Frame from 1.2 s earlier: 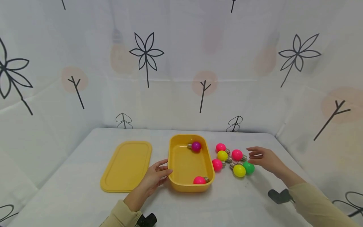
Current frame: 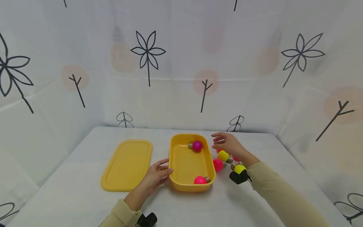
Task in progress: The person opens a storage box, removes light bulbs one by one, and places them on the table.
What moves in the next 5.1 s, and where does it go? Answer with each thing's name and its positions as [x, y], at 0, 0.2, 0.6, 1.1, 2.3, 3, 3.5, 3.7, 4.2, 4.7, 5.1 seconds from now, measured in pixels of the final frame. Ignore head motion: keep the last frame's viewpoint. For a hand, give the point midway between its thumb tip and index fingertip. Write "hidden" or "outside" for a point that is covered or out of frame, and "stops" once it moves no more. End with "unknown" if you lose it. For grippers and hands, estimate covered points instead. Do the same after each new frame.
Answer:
purple light bulb: [196, 146] [196, 146] [196, 146] [196, 147] [188, 152] [185, 151] [192, 151] [195, 152] [206, 156] [219, 161] [227, 165]
right hand: [217, 142] [212, 141] [201, 140] [198, 141] [192, 153] [190, 152] [197, 152] [200, 153] [211, 157] [224, 162] [232, 168]

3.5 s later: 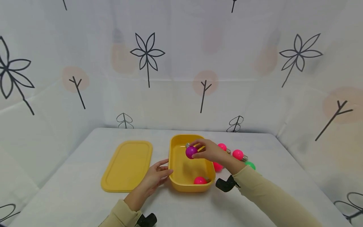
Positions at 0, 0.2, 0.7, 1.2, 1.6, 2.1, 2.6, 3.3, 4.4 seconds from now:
purple light bulb: [191, 151] [195, 152] [205, 156] [218, 161] [226, 165] [229, 173] [228, 176] [224, 173] [224, 173]
right hand: [196, 153] [200, 154] [211, 157] [223, 162] [231, 168] [235, 174] [236, 177] [234, 169] [213, 157]

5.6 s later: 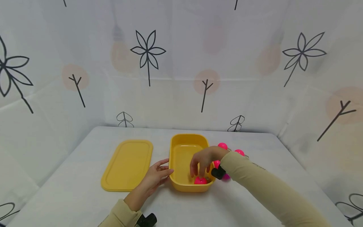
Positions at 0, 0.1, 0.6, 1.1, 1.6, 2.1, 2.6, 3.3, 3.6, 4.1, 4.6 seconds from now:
pink light bulb: [201, 181] [200, 181] [198, 180] [194, 171] [198, 162] [213, 155] [227, 155] [249, 158] [257, 157] [257, 159] [254, 161]
right hand: [202, 179] [202, 180] [203, 181] [197, 172] [201, 163] [216, 154] [232, 154] [254, 156] [263, 155] [264, 156] [261, 159]

